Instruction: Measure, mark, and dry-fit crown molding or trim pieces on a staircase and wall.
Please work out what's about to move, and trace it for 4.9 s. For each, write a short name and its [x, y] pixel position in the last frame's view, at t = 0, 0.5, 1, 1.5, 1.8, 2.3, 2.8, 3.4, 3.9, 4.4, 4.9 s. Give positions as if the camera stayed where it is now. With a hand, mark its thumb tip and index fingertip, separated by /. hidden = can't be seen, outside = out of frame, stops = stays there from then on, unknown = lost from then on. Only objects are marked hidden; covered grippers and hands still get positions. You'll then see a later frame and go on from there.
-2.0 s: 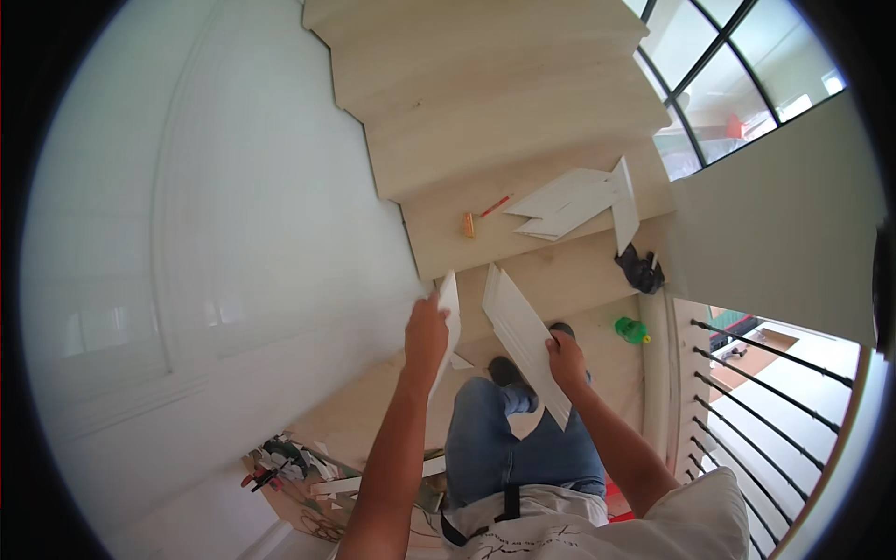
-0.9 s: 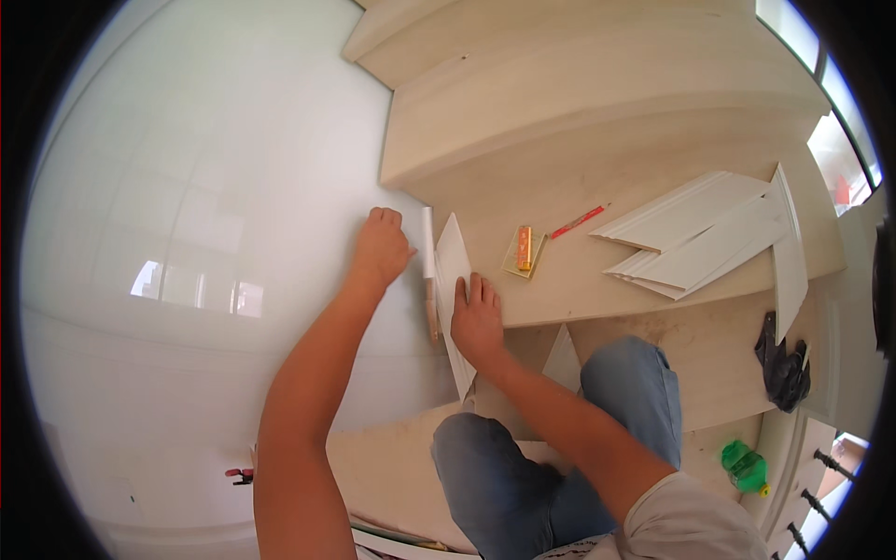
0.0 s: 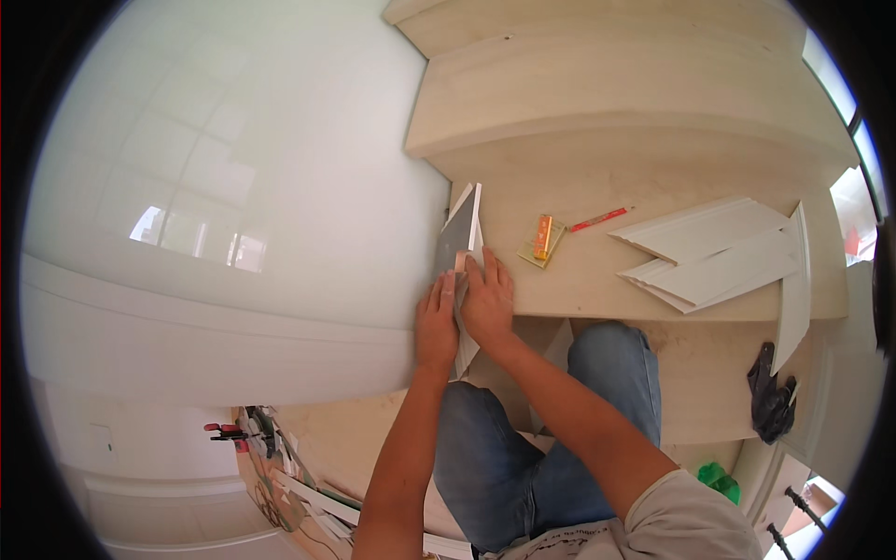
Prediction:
short notched white trim piece: [459, 235] [426, 208] [415, 181] stops
long white mitered trim piece: [473, 287] [461, 273] [459, 265] [459, 264] [459, 264] [463, 280] [428, 272] [420, 264] stops
left hand: [445, 306]/[448, 273] [396, 221]/[398, 200] [389, 144]/[387, 146] [387, 188]/[396, 150] [387, 181]/[391, 150] [395, 190]/[396, 144] [397, 190]/[398, 145] [394, 189]/[398, 144] [395, 189]/[398, 144] [396, 193]/[396, 150] [392, 192]/[391, 156]
right hand: [471, 284]/[471, 257] [471, 288]/[480, 253] [467, 285]/[477, 254] [466, 287]/[476, 256] [465, 285]/[476, 256] [474, 361]/[487, 350] [431, 324]/[419, 332] [425, 303]/[410, 339] [421, 299]/[412, 342] [422, 300]/[410, 341] [419, 309]/[408, 340]

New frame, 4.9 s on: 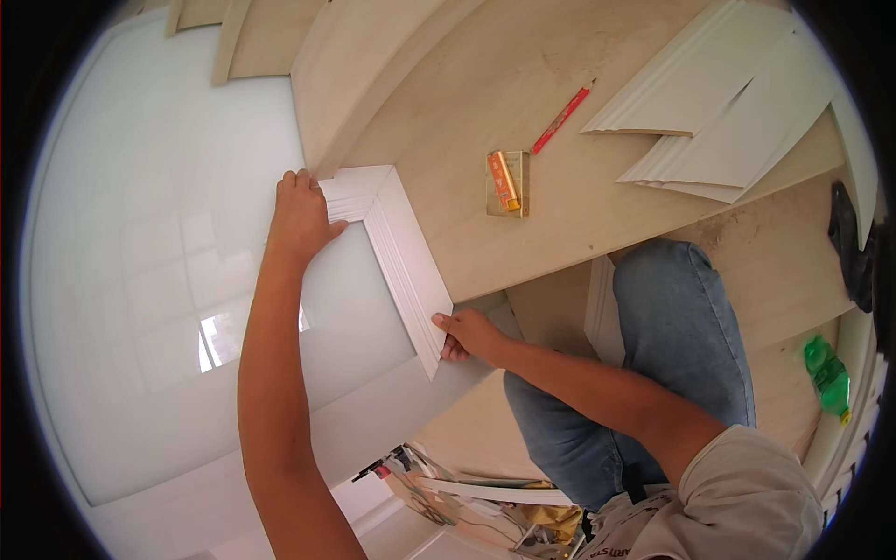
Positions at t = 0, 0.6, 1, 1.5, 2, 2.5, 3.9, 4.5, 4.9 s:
short notched white trim piece: [344, 193] [344, 191] [346, 192] [348, 192] [346, 194] [346, 194] [344, 197] [324, 202] [324, 202]
left hand: [336, 222]/[312, 192] [334, 223]/[311, 191] [334, 222]/[313, 196] [335, 220]/[316, 197] [335, 221]/[316, 192] [335, 221]/[315, 191] [339, 214]/[309, 187] [457, 376]/[437, 369] [439, 363]/[435, 360]
right hand: [434, 313]/[441, 346] [435, 314]/[441, 345] [436, 314]/[442, 345] [436, 308]/[442, 343] [437, 304]/[444, 341] [439, 310]/[445, 344] [442, 296]/[448, 326] [436, 315]/[451, 325] [438, 329]/[452, 334]

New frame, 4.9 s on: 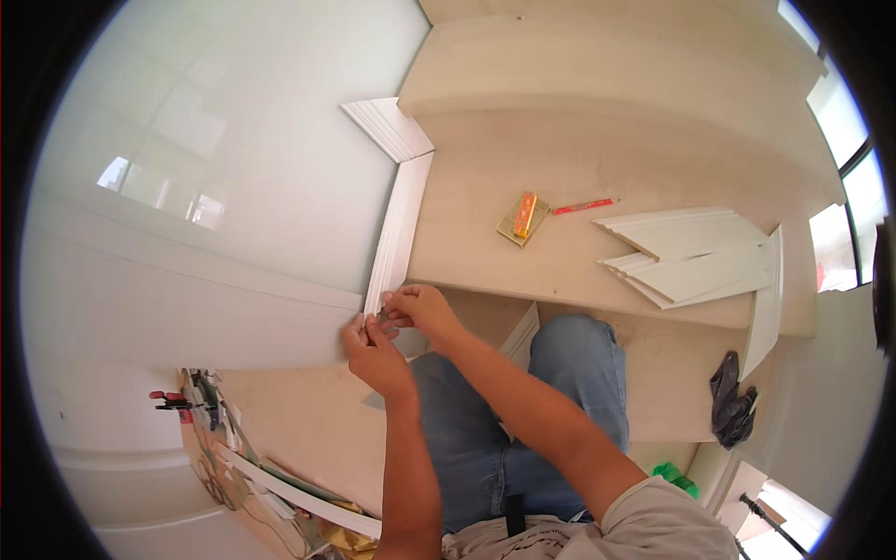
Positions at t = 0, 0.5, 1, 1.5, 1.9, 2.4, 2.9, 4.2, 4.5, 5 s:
red pencil: [584, 206] [584, 206] [584, 206] [584, 206] [584, 206] [581, 204] [581, 213] [554, 394] [588, 388] [442, 183]
white parallelogram trim piece: [521, 339] [521, 339] [521, 339] [521, 339] [521, 339] [521, 339] [521, 339] [524, 366] [526, 354] [456, 308]
left hand: [370, 319]/[364, 316] [383, 316]/[373, 309] [389, 314]/[379, 307] [384, 312]/[376, 306] [384, 307]/[375, 301] [383, 307]/[372, 300] [386, 312]/[367, 301] [531, 373]/[510, 352] [531, 367]/[519, 357] [469, 318]/[462, 319]
right hand: [386, 290]/[388, 305] [407, 286]/[405, 296] [461, 262]/[460, 261] [468, 290]/[466, 285] [473, 285]/[472, 281] [599, 201]/[594, 181] [605, 213]/[600, 207] [538, 408]/[540, 406] [553, 386]/[548, 394] [416, 189]/[406, 208]

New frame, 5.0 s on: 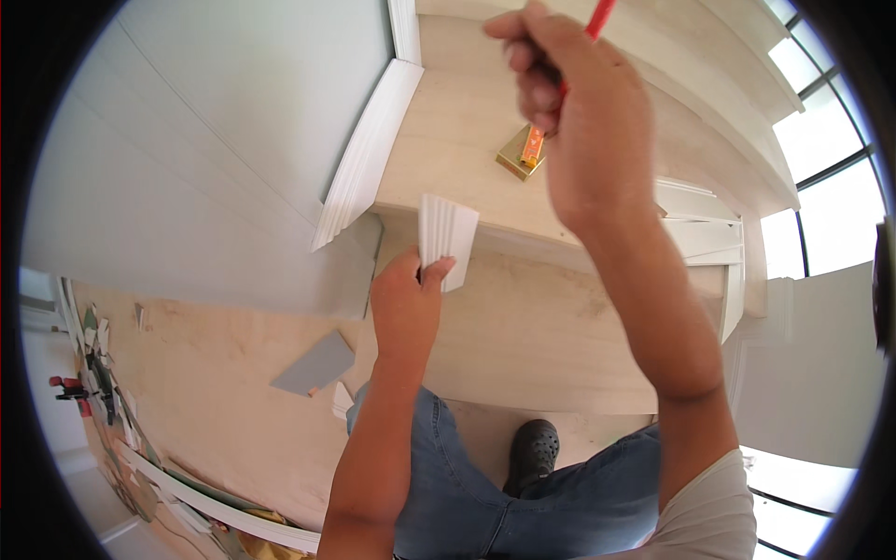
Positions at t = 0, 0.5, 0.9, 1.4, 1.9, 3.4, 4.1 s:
red pencil: [596, 21] [507, 219] [501, 253] [504, 303] [499, 304] [425, 332] [370, 334]
white parallelogram trim piece: [445, 242] [419, 257] [443, 310] [492, 343] [498, 329] stops
small triangular white trim piece: [343, 400] [343, 400] [343, 400] [351, 403] [348, 392] [411, 346] [380, 340]
left hand: [452, 262]/[437, 265] [407, 266]/[392, 269] [375, 346]/[372, 340] [363, 415]/[342, 407] [364, 407]/[334, 393] [323, 386]/[323, 355] [312, 393]/[304, 352]
right hand: [549, 16]/[496, 44] [490, 214]/[475, 225] [470, 292]/[480, 277] [510, 324]/[518, 309] [510, 311]/[518, 297] [415, 351]/[421, 332] [392, 331]/[393, 320]

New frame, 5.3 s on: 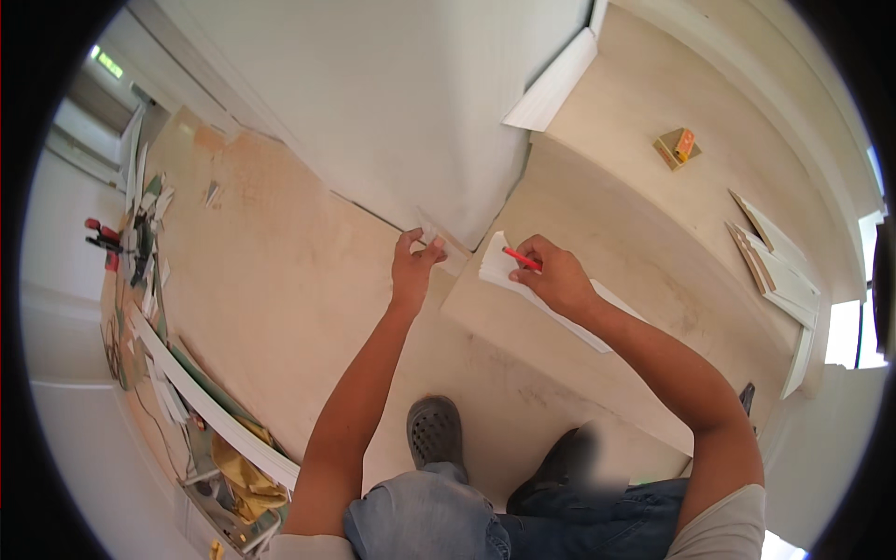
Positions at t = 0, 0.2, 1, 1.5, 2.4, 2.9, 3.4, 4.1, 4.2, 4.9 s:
red pencil: [522, 259] [521, 255] [498, 266] [506, 260] [408, 254] [408, 292] [493, 269] [476, 267] [474, 266] [481, 262]
small triangular white trim piece: [500, 263] [494, 251] [463, 238] [513, 241] [465, 228] [440, 222] [472, 231] [462, 227] [460, 226] [469, 221]
left hand: [440, 238]/[425, 232] [438, 237]/[428, 236] [448, 246]/[427, 219] [458, 246]/[430, 218] [471, 256]/[434, 219] [461, 240]/[436, 215] [465, 244]/[430, 216] [456, 238]/[427, 213] [454, 236]/[424, 210] [449, 235]/[423, 200]
right hand: [512, 278]/[524, 262] [506, 263]/[518, 249] [492, 258]/[497, 243] [502, 241]/[497, 220] [443, 240]/[422, 216] [444, 263]/[429, 242] [493, 262]/[508, 256] [478, 257]/[500, 263] stops

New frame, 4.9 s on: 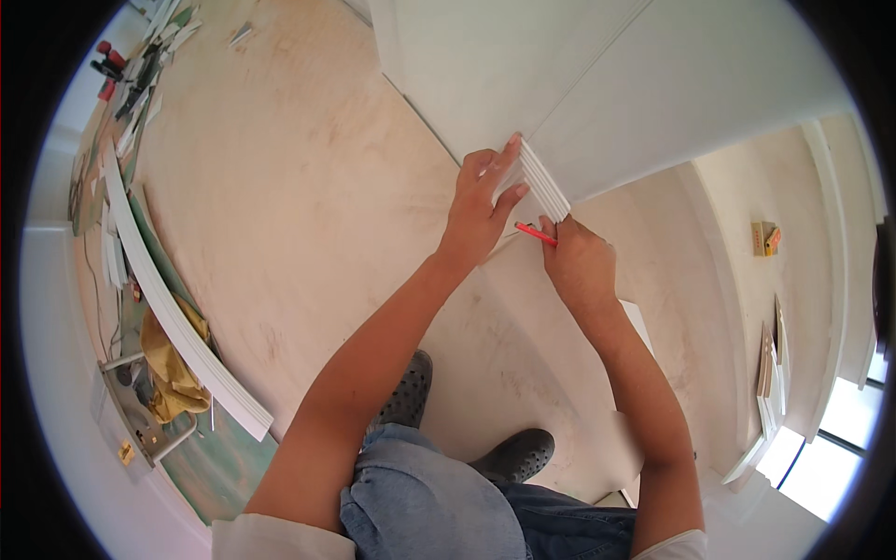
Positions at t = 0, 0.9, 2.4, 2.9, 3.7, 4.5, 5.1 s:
red pencil: [536, 234] [546, 251] [551, 261] [552, 259] stops
small triangular white trim piece: [545, 185] [563, 193] [575, 201] stops
gray-backed white trim piece: [507, 179] [521, 186] [532, 198] [529, 196] hidden [525, 188] [527, 193]
left hand: [519, 189]/[512, 138] [540, 196]/[493, 177] [524, 208]/[489, 190] [522, 205]/[489, 190] unknown
right hand: [542, 226]/[560, 240] [546, 229]/[562, 242] [552, 235]/[566, 262] [550, 234]/[563, 257] stops

